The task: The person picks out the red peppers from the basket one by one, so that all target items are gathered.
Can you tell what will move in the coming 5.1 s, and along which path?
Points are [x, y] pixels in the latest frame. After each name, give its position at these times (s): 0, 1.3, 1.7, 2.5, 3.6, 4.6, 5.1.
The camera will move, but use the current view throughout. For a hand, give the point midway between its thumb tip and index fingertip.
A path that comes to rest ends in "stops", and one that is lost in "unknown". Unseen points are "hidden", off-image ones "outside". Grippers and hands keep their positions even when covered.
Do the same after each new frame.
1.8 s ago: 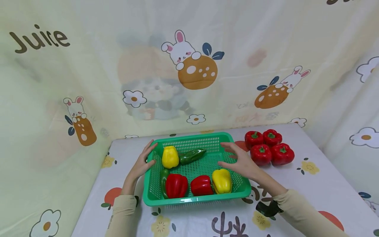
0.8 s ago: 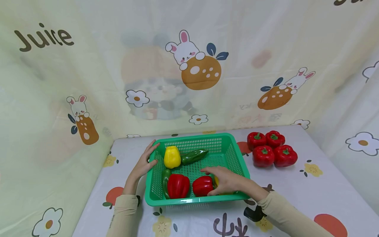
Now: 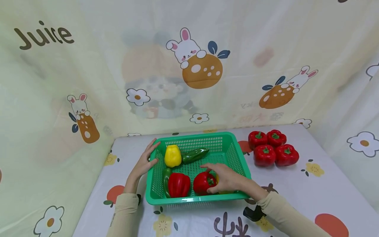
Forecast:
red bell pepper: [204, 184] [227, 159] [246, 154] [268, 169] [272, 175] stops
right hand: [209, 177] [234, 154] [254, 150] [269, 166] [271, 173] [272, 169] [260, 162]

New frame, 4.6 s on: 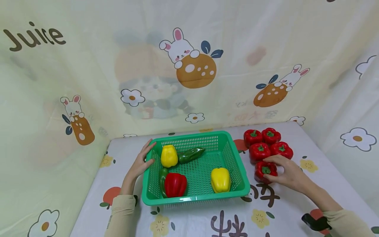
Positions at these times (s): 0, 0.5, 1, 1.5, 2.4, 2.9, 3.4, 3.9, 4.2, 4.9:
red bell pepper: [175, 185] [175, 185] [175, 185] [175, 185] [175, 185] [175, 185] [176, 185] [179, 182] [184, 178] [202, 167]
right hand: [267, 167] [255, 160] [229, 159] [204, 163] [184, 172] [181, 175] [181, 176] [184, 173] [189, 170] [208, 162]

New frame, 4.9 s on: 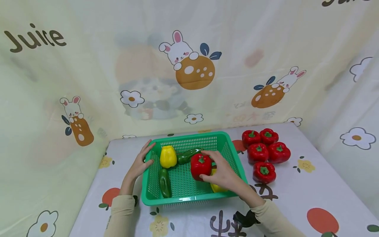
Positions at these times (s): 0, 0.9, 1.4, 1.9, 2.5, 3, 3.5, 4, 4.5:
red bell pepper: [201, 167] [241, 154] [264, 152] [287, 155] [291, 165] [288, 170] stops
right hand: [207, 162] [247, 152] [270, 149] [292, 153] [295, 163] [292, 168] stops

